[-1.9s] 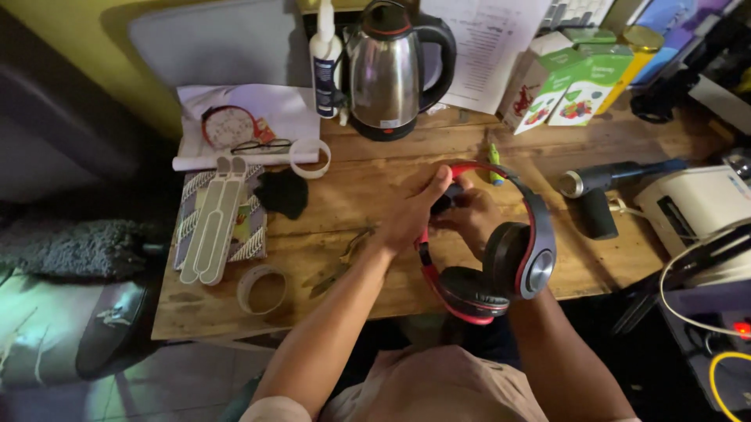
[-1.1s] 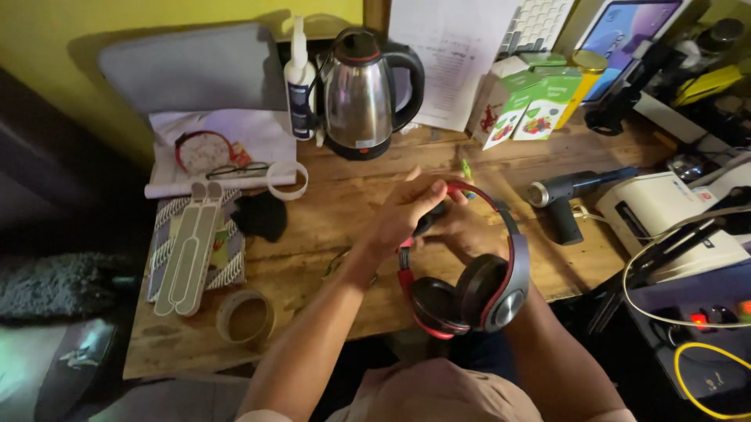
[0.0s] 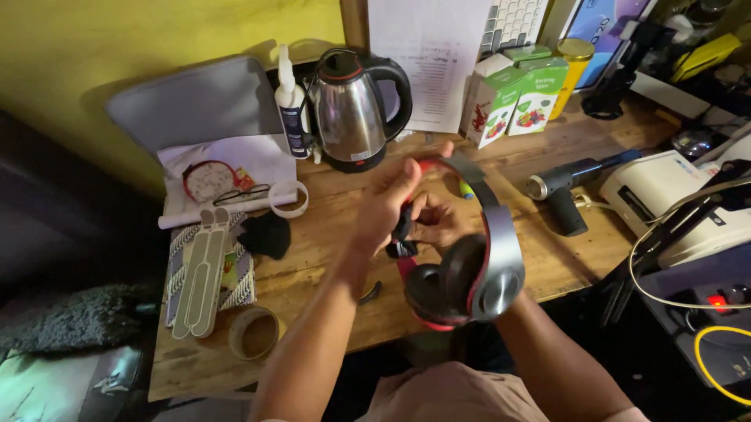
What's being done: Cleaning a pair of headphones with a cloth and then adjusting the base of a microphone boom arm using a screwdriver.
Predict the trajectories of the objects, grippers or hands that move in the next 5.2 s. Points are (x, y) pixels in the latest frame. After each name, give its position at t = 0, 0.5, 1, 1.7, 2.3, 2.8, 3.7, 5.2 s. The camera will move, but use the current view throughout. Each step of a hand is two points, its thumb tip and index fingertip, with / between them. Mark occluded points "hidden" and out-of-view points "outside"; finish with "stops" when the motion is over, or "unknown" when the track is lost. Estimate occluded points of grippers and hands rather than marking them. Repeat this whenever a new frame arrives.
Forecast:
red and black headphones: (458, 246) (471, 255) (476, 263) (481, 214) (457, 228) (454, 231) (469, 244) (448, 245)
black cleaning cloth: (402, 232) (407, 253) (416, 266) (435, 187) (429, 197) (448, 202) (433, 205) (448, 230)
left hand: (414, 161)/(443, 156) (441, 174)/(465, 168) (455, 187)/(476, 174) (402, 207)/(416, 219) (416, 208)/(438, 221) (409, 205)/(435, 217) (405, 196)/(439, 212) (385, 188)/(415, 204)
right hand: (408, 232)/(415, 220) (413, 260)/(398, 225) (433, 276)/(405, 242) (436, 202)/(439, 182) (430, 203)/(430, 185) (457, 209)/(445, 192) (438, 222)/(431, 194) (452, 216)/(449, 210)

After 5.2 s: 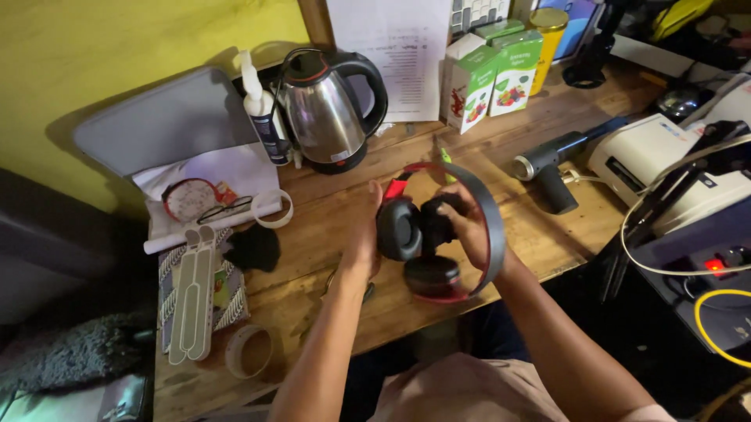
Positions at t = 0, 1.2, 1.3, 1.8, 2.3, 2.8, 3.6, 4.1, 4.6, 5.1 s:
red and black headphones: (440, 234) (425, 220) (417, 213) (378, 184) (393, 184) (401, 186) (412, 174) stops
black cleaning cloth: (439, 219) (430, 210) (431, 203) (496, 212) (417, 244) (465, 256) (388, 203) (393, 191) (391, 209) (396, 221)
left hand: (370, 184)/(404, 196) (362, 178)/(384, 188) (351, 174)/(374, 184) (309, 167)/(323, 160) (318, 166)/(338, 164) (341, 157)/(350, 175) (346, 163)/(360, 173) (346, 161)/(355, 171) stops
right hand: (441, 205)/(438, 198) (433, 190)/(434, 187) (451, 199)/(450, 191) (492, 207)/(498, 192) (425, 220)/(426, 223) (443, 211)/(461, 233) (382, 230)/(383, 230) (376, 242)/(379, 228) (369, 269)/(375, 220) (361, 288)/(378, 225)

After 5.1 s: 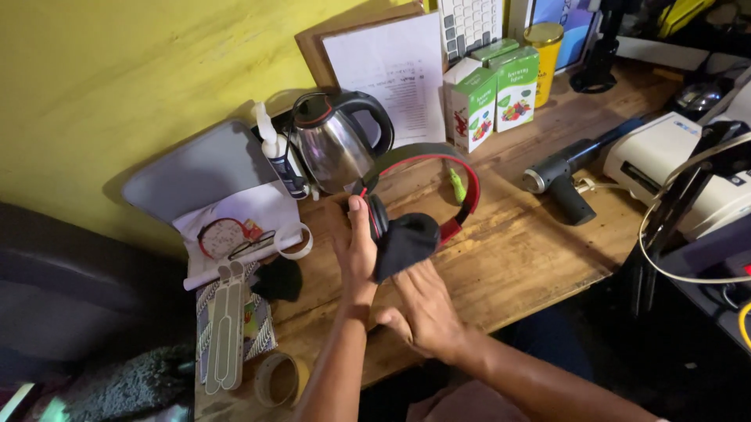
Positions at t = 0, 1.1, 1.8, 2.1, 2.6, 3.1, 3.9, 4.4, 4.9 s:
red and black headphones: (418, 202) (423, 202) (388, 186) (411, 195) (408, 199) (417, 203) (404, 188) (368, 189) (368, 195)
black cleaning cloth: (405, 244) (388, 215) (393, 232) (404, 209) (390, 248) (396, 234) (391, 233) (394, 263) hidden
left hand: (352, 198)/(361, 203) (332, 200)/(349, 199) (314, 202)/(326, 190) (327, 211)/(354, 206) (326, 203)/(353, 210) (346, 210)/(362, 210) (337, 206)/(344, 202) (297, 205)/(317, 204) (304, 228)/(318, 213)
right hand: (377, 311)/(389, 250) (355, 302)/(379, 240) (360, 316)/(379, 247) (377, 249)/(386, 230) (354, 333)/(377, 269) (359, 310)/(381, 252) (401, 220)/(375, 227) (415, 268)/(401, 264) (414, 216)/(408, 204)

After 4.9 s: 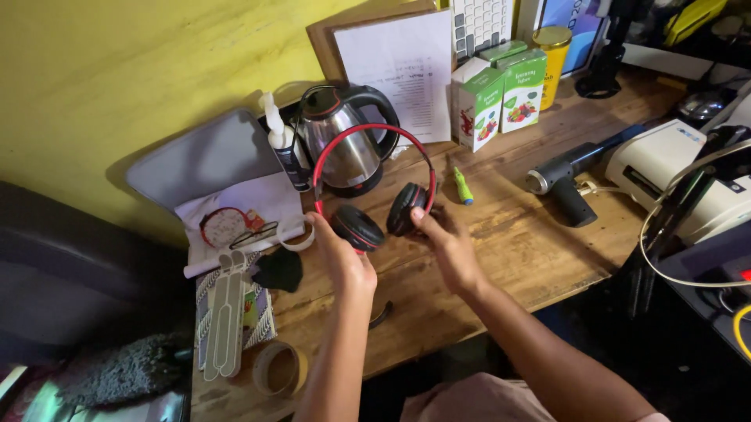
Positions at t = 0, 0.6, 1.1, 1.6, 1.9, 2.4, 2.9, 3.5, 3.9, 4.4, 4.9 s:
red and black headphones: (375, 190) (386, 217) (408, 241) (391, 208) (409, 213) (431, 208) (430, 201) (418, 198) (447, 209) (435, 215) (431, 226)
black cleaning cloth: hidden hidden (415, 171) (432, 183) (433, 174) (405, 177) (386, 204) (396, 213) (413, 175) (415, 198) (400, 190)
left hand: (311, 219)/(325, 206) (369, 187)/(351, 148) (376, 200)/(380, 188) (355, 188)/(347, 173) (373, 203)/(366, 185) (373, 189)/(383, 184) (355, 183)/(369, 169) (360, 190)/(356, 168) (392, 210)/(384, 183) (377, 211)/(369, 188) (382, 223)/(370, 194)
right hand: (421, 212)/(415, 201) (426, 175)/(414, 174) (414, 184)/(409, 184) (440, 182)/(432, 178) (423, 185)/(417, 172) (396, 212)/(401, 200) (363, 280)/(383, 241) (409, 230)/(399, 214) (408, 204)/(412, 183) (396, 253)/(404, 212) (410, 205)/(392, 185)

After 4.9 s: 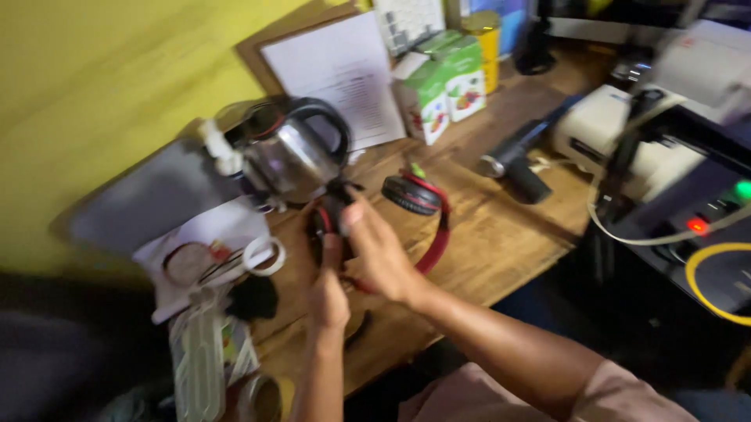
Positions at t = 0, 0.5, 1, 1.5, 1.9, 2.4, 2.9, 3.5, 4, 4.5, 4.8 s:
red and black headphones: (380, 229) (350, 205) (347, 210) (350, 203) (355, 212) (363, 213) (373, 222) (354, 211) (345, 208) (347, 221) (354, 225)
black cleaning cloth: (339, 199) (358, 246) (347, 237) (341, 260) (338, 246) (330, 246) (326, 199) (335, 241) (355, 251) (364, 232) (371, 236)
left hand: (328, 236)/(314, 207) (333, 226)/(291, 194) (319, 227)/(287, 194) (294, 221)/(280, 194) (293, 219)/(297, 201) (295, 224)/(309, 208) (289, 236)/(304, 204) (283, 227)/(284, 198) (332, 229)/(292, 196) (356, 242)/(312, 200) (356, 248)/(312, 202)
right hand: (350, 213)/(333, 195) (381, 263)/(351, 235) (339, 326)/(339, 240) (338, 341)/(342, 274) (333, 319)/(340, 263) (316, 330)/(329, 255) (316, 234)/(321, 193) (346, 219)/(313, 230) (391, 198)/(336, 236) (367, 269)/(367, 217) (362, 295)/(367, 230)

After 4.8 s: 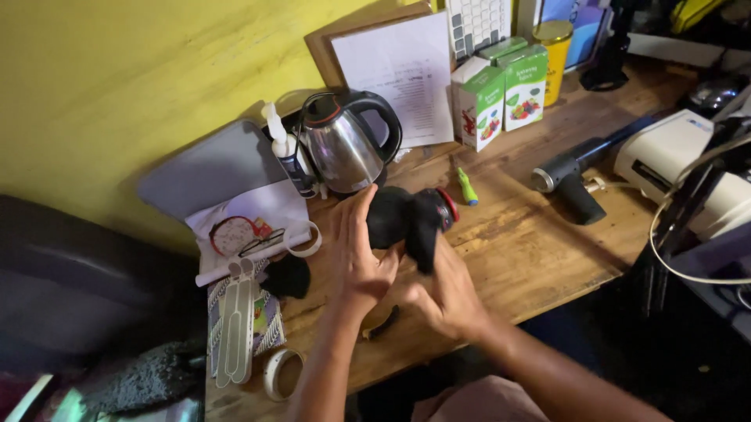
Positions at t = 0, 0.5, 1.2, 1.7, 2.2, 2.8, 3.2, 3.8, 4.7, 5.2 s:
red and black headphones: (407, 215) (395, 225) (416, 219) (400, 205) (393, 208) (377, 196) (368, 204) (376, 218) (405, 210) (422, 194)
black cleaning cloth: (422, 229) (430, 222) (418, 208) (406, 248) (399, 216) (446, 214) (420, 247) (425, 233) (433, 241) (443, 234)
left hand: (405, 238)/(371, 186) (410, 241)/(389, 189) (410, 239)/(376, 189) (369, 197)/(327, 173) (347, 209)/(320, 186) (304, 213)/(300, 185) (297, 213)/(288, 185) (317, 209)/(301, 180) (356, 202)/(352, 169) (371, 184)/(394, 161)
right hand: (407, 285)/(419, 222) (416, 254)/(426, 208) (407, 252)/(424, 210) (409, 276)/(414, 248) (457, 176)/(410, 194) (470, 153)/(435, 178) (441, 171)/(429, 208) (434, 184)/(411, 201) (458, 181)/(429, 200) (492, 185)/(447, 202)

